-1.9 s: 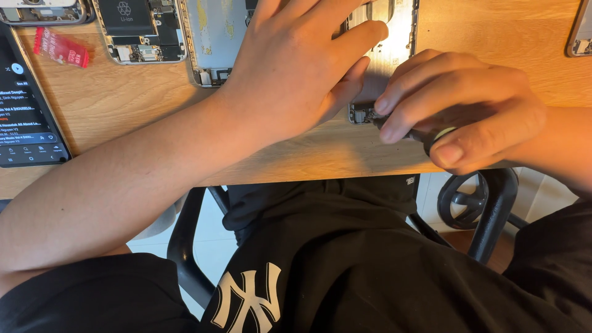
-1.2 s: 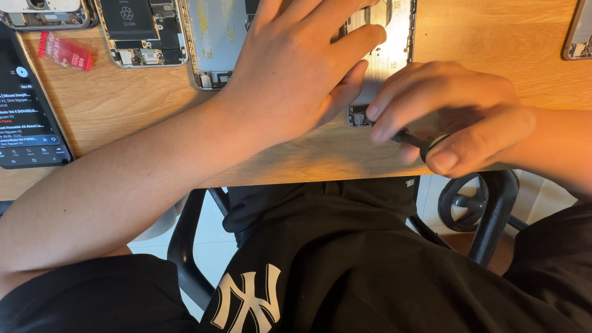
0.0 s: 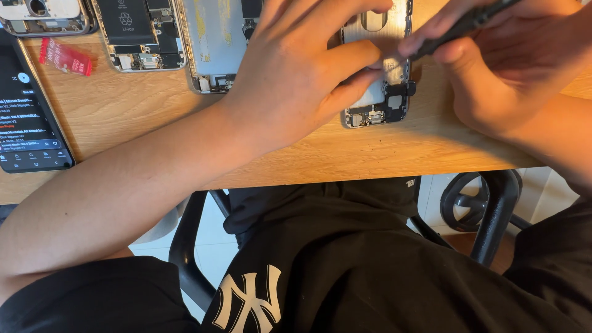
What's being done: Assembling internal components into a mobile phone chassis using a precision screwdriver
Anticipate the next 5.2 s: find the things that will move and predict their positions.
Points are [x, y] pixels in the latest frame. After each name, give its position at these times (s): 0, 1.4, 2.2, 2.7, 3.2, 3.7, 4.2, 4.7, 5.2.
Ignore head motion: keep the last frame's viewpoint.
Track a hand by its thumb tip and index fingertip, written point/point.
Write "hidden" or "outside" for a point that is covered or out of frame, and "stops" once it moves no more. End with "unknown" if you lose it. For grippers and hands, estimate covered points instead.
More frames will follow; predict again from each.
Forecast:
black precision screwdriver: [450, 32] [436, 144] [433, 140] [439, 110] [433, 108] [431, 112] [419, 124] [415, 132] [413, 139]
left hand: [378, 63]/[371, 57] [347, 51]/[359, 52] [347, 53]/[360, 49] [346, 52]/[361, 47] [344, 50]/[354, 52] [344, 50]/[355, 50] [344, 49]/[358, 49] stops
right hand: [441, 55]/[459, 26] [477, 188]/[424, 139] [459, 171]/[446, 151] [447, 122]/[400, 112] [401, 126]/[391, 117] [457, 115]/[389, 125] [456, 136]/[383, 125] [440, 150]/[379, 131] [439, 168]/[381, 133]

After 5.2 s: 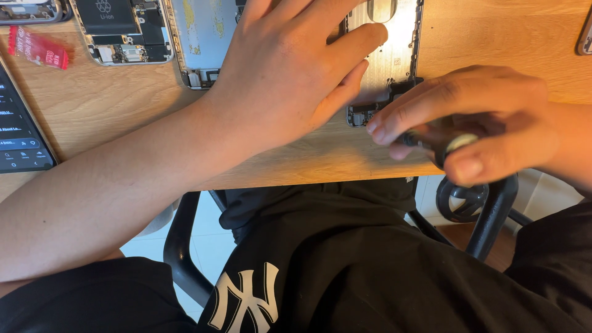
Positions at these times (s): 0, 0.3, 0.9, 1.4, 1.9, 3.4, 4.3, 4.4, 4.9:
black precision screwdriver: [423, 142] [424, 158] [427, 150] [431, 129] [420, 124] [435, 117] [477, 97] [454, 115] [442, 125]
left hand: [351, 45]/[366, 40] [347, 43]/[362, 43] [348, 44]/[364, 43] [348, 44]/[363, 42] [352, 42]/[363, 41] [347, 51]/[358, 45] [366, 49]/[374, 32] [357, 46]/[371, 27] [351, 50]/[369, 29]
right hand: [450, 174]/[387, 134] [450, 208]/[418, 165] [444, 176]/[448, 174] [465, 148]/[389, 127] [460, 145]/[389, 125] [462, 128]/[394, 114] [452, 113]/[525, 74] [471, 130]/[440, 109] [479, 145]/[405, 123]

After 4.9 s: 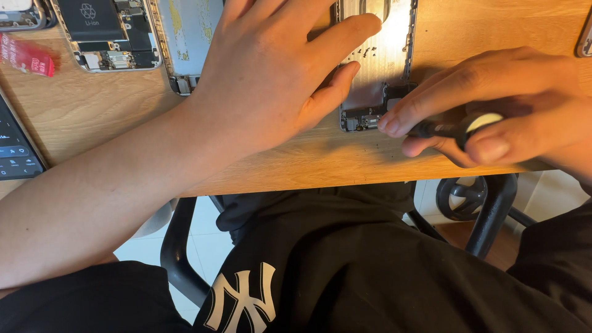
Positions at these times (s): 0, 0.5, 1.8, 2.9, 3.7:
right hand: [476, 150]/[402, 127] [475, 158]/[404, 133] [474, 144]/[398, 129] [472, 173]/[404, 137] [473, 150]/[396, 132]

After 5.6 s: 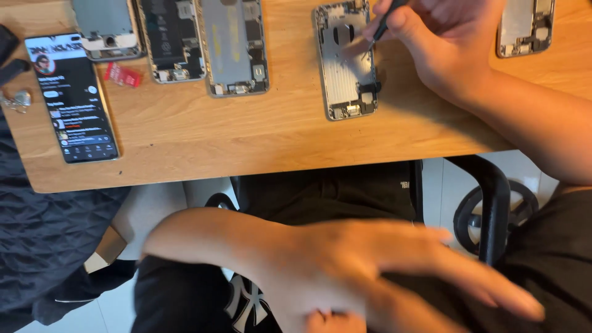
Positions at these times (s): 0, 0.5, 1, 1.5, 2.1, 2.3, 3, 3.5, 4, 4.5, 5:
black precision screwdriver: [387, 19] outside outside [371, 18] [374, 30] [370, 33] [388, 12] [390, 6] [392, 3] [417, 19] [416, 25]
open silver phone chassis: [347, 60] [351, 58] [354, 71] [351, 72] [352, 74] [352, 73] [350, 68] stops
left hand: [405, 231]/[523, 242] [348, 86]/outside [345, 106]/[324, 14] [346, 110]/[328, 13] [352, 103]/[339, 44] [352, 101]/[340, 47] [354, 83]/[349, 75] [354, 74]/[348, 75] [355, 72]/[352, 78] [353, 80]/[353, 77] [353, 78]/[351, 77]
right hand: [395, 17]/[389, 11] outside outside [357, 47]/outside [364, 66]/outside [362, 72]/[384, 2] [388, 37]/outside [388, 27]/outside [396, 18]/outside [396, 31]/[394, 36] [390, 42]/[390, 43]

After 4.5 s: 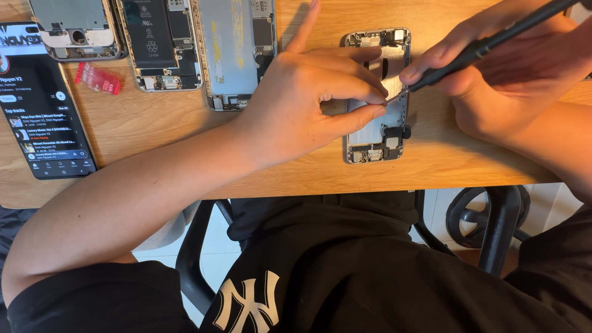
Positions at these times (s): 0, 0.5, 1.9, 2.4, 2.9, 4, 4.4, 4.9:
black precision screwdriver: [475, 52] [473, 60] [393, 144] [390, 176] [397, 173] [397, 187] [399, 195] [425, 38]
open silver phone chassis: [376, 96] [376, 96] [376, 94] [374, 94] [374, 93] [377, 93] [376, 94] [374, 82]
left hand: [381, 112]/[382, 110] [381, 109]/[380, 110] [343, 76]/[362, 88] [341, 76]/[370, 83] [342, 70]/[368, 79] [344, 72]/[369, 77] [347, 73]/[371, 78] [346, 65]/[363, 63]
right hand: [447, 67]/[438, 63] [437, 79]/[432, 73] [372, 168]/[409, 153] [409, 209]/[406, 206] [419, 208]/[371, 175] [413, 218]/[404, 208] [409, 229]/[375, 185] [417, 50]/outside

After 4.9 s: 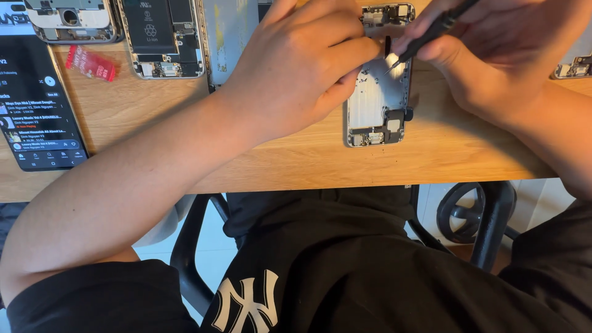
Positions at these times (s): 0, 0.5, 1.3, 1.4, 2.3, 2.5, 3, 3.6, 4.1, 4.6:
black precision screwdriver: [435, 31] [424, 35] [440, 30] [441, 28] [445, 26] [446, 30] [459, 35] [416, 119] [408, 123] [413, 137]
left hand: [350, 59]/[369, 56] [352, 53]/[366, 56] [362, 80]/[376, 81] [376, 88]/[376, 84] [381, 85]/[378, 87] [384, 86]/[380, 84] [374, 95]/[398, 50] [343, 61]/[353, 69] [339, 60]/[347, 70] [336, 59]/[351, 64]
right hand: [424, 44]/outside [406, 57]/outside [436, 35]/[469, 0] [441, 30]/outside [448, 30]/outside [448, 35]/outside [454, 47]/outside [399, 146]/[450, 116] [387, 148]/[424, 134] [431, 160]/[425, 144]

